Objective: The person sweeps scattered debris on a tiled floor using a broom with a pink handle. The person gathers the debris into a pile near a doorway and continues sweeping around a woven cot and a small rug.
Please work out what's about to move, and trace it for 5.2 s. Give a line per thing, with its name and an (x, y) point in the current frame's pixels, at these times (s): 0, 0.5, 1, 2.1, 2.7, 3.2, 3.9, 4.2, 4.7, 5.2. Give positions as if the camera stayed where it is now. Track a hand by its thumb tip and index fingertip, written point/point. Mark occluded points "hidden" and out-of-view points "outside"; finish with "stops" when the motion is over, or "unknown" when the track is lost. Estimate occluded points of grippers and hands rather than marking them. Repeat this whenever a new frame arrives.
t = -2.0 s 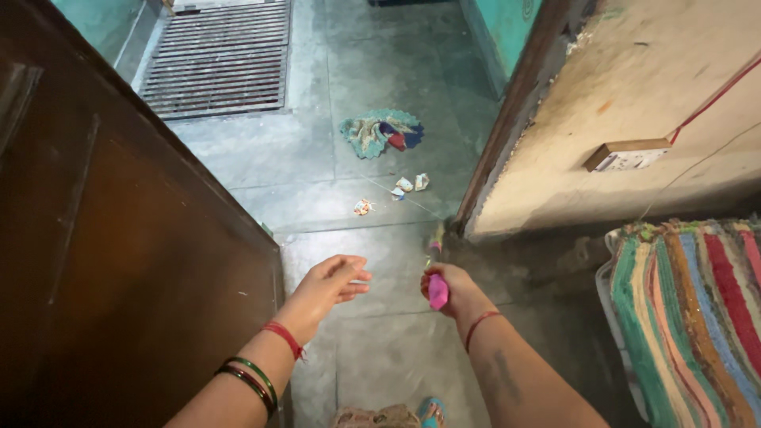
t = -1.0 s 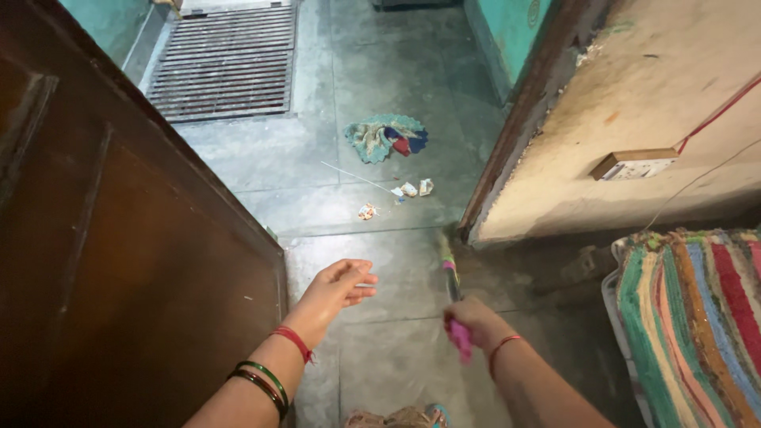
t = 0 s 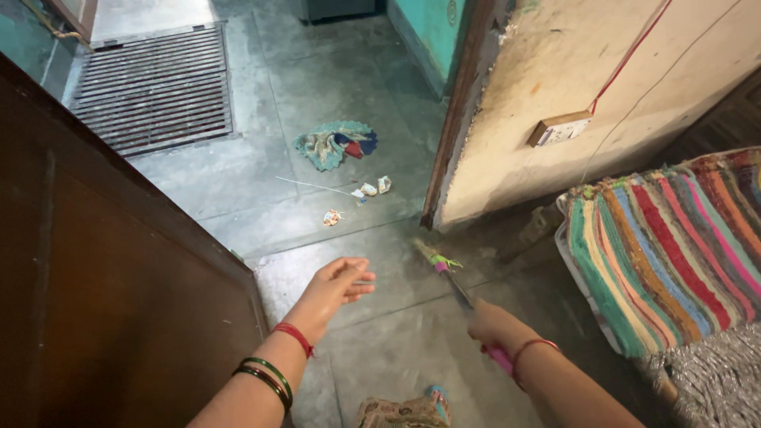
grass broom with pink handle: (459, 290) (452, 282) (444, 293) (417, 310) (451, 261) (466, 268) (418, 258) (410, 226) (365, 242) (340, 213)
left hand: (360, 264)/(368, 267) (345, 276)/(353, 278) (344, 273)/(353, 276) (309, 245)/(318, 247) (330, 239)/(338, 244) (345, 225)/(352, 228) (300, 178)/(307, 186) (283, 170)/(292, 181) (246, 168)/(257, 178) (228, 167)/(242, 178)
right hand: (476, 329)/(477, 316) (453, 318)/(456, 317) (451, 324)/(453, 317) (460, 312)/(460, 295) (486, 276)/(488, 266) (510, 264)/(500, 255) (459, 257)/(453, 246) (443, 237)/(443, 228) (400, 247)/(398, 234) (375, 204)/(375, 202)

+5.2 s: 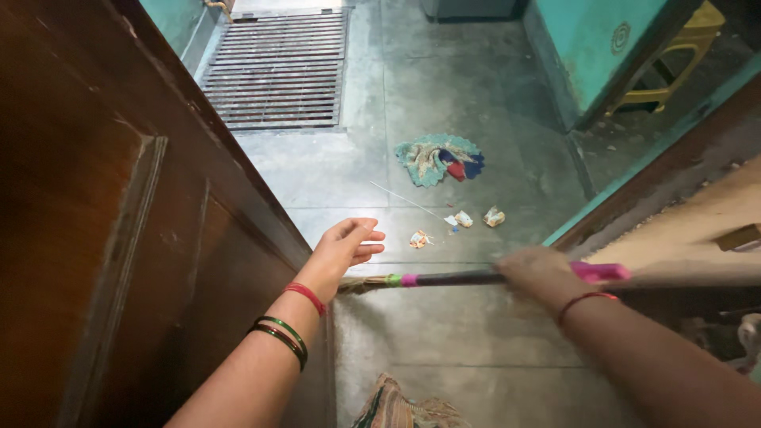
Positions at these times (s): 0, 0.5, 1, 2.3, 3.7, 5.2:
grass broom with pink handle: (464, 278) (461, 268) (457, 282) (474, 294) (567, 339) (510, 318)
left hand: (369, 222)/(376, 229) (365, 223)/(372, 230) (368, 225)/(375, 232) (381, 219)/(389, 227) (456, 254)/(461, 255) (461, 255)/(463, 260)
right hand: (511, 282)/(510, 278) (483, 265)/(484, 270) (485, 300)/(486, 288) (505, 320)/(508, 305) (609, 363)/(608, 361) (502, 324)/(494, 329)

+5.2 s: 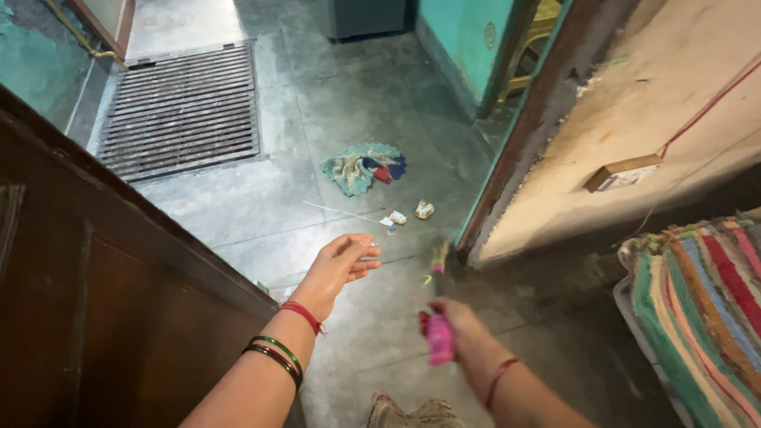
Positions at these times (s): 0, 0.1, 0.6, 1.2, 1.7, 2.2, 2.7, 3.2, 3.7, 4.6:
grass broom with pink handle: (439, 294) (428, 297) (426, 301) (442, 295) (448, 286) (429, 247) (380, 203) (366, 163) (374, 154) (347, 94)
left hand: (365, 240)/(371, 246) (354, 243)/(362, 246) (342, 244)/(351, 244) (340, 243)/(350, 243) (342, 234)/(351, 235) (324, 223)/(333, 226) (303, 186)/(311, 192) (283, 139)/(289, 147) (250, 107)/(257, 115) (238, 94)/(245, 102)
right hand: (433, 300)/(428, 307) (408, 306)/(406, 311) (414, 322)/(416, 328) (436, 316)/(438, 320) (452, 317)/(454, 307) (435, 260)/(436, 266) (397, 211)/(399, 216) (383, 176)/(378, 170) (409, 153)/(404, 156) (377, 73)/(368, 82)

